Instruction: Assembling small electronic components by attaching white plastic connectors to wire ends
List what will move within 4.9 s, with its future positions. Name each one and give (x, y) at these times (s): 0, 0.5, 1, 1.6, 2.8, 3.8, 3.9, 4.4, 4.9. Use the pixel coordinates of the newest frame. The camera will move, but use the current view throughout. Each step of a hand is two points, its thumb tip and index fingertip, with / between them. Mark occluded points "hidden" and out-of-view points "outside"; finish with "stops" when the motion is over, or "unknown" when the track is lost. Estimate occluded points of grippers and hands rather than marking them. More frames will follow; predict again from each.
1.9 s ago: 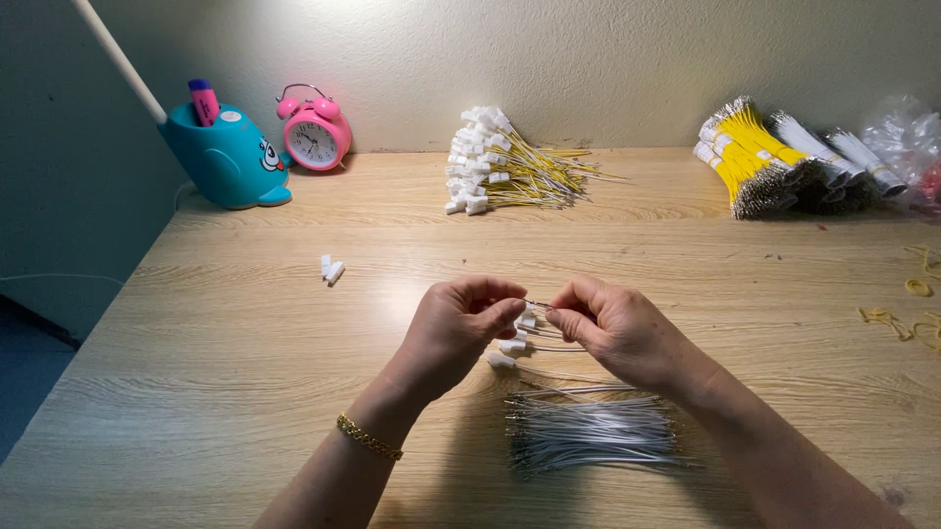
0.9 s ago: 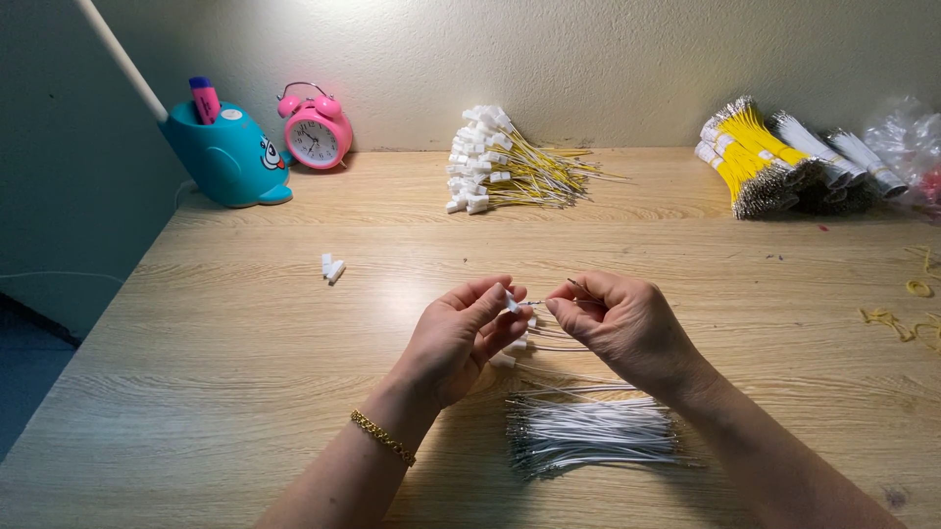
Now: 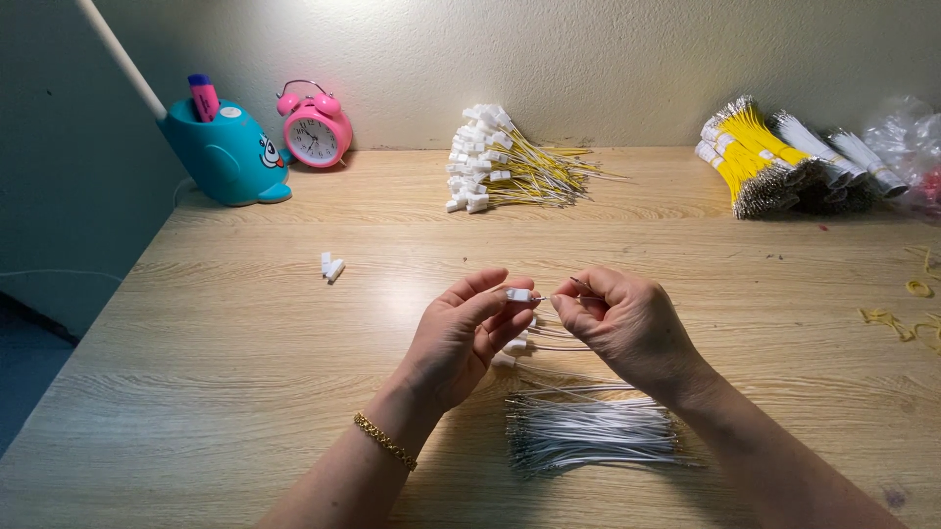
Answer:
thin white wire: (545, 298) (548, 299) (545, 300) (553, 319) hidden hidden hidden hidden hidden
white plastic connector: (325, 263) (325, 263) (325, 263) hidden (519, 298) (521, 294) (522, 294) (520, 294) (533, 302)
left hand: (510, 295)/(505, 274) (520, 298)/(517, 282) (451, 268)/(455, 245) (355, 280)/(356, 290) (509, 292)/(518, 281) (505, 282)/(517, 284) (505, 281)/(517, 286) (502, 281)/(513, 290) (514, 285)/(519, 299)

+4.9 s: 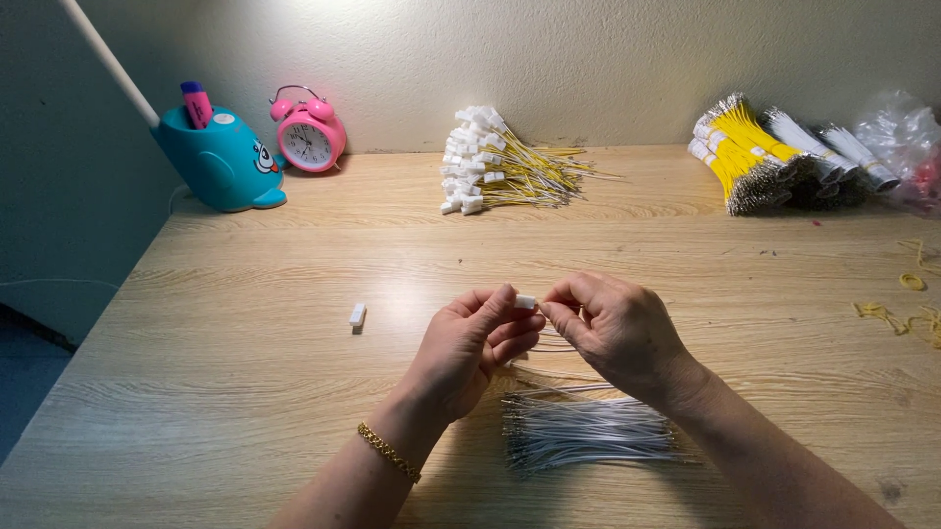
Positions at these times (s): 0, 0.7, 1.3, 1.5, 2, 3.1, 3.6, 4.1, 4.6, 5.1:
white plastic connector: (525, 301) (518, 299) (520, 301) (521, 300) (522, 303) (516, 274) stops
thin white wire: (541, 306) (538, 303) (540, 304) (540, 303) (539, 309) hidden hidden (557, 276) stops
white plastic connector: (357, 316) (357, 316) (357, 316) (357, 316) (357, 316) (357, 316) (357, 316) (365, 316) (510, 283) (530, 275)
thin white wire: hidden hidden hidden hidden hidden hidden hidden (532, 385) (568, 288) (567, 275)
left hand: (508, 285)/(514, 299) (504, 281)/(509, 297) (508, 283)/(511, 295) (509, 284)/(511, 295) (507, 286)/(512, 297) (494, 301)/(485, 284) (382, 313)/(364, 288) (373, 313)/(361, 313) (499, 287)/(516, 259) (507, 264)/(543, 267)
right hand: (546, 304)/(547, 306) (545, 305)/(551, 309) (548, 303)/(552, 308) (550, 303)/(554, 308) (543, 311)/(550, 313) (534, 360)/(546, 347) (538, 335)/(551, 326) (543, 380)/(558, 384) (588, 296)/(582, 294) (584, 277)/(577, 278)

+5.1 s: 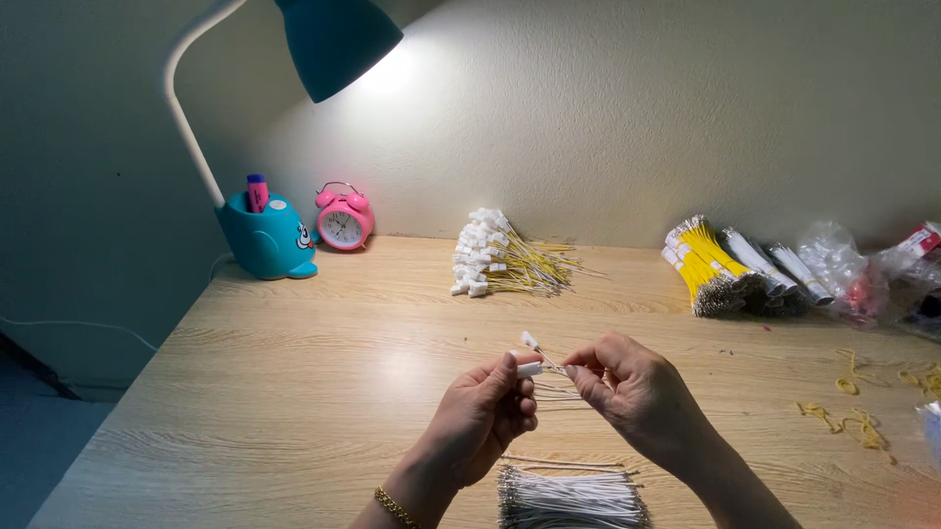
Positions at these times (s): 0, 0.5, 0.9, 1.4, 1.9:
white plastic connector: (529, 369) (518, 362) (517, 362) (511, 364) (498, 364)
thin white wire: (559, 369) (548, 364) (542, 367) (527, 367) (556, 376)
left hand: (510, 355)/(539, 359) (499, 352)/(528, 357) (502, 352)/(527, 358) (500, 354)/(522, 361) (482, 358)/(487, 356)
right hand: (572, 372)/(566, 372) (562, 372)/(565, 383) (552, 372)/(555, 382) (526, 366)/(534, 379) (585, 401)/(586, 383)

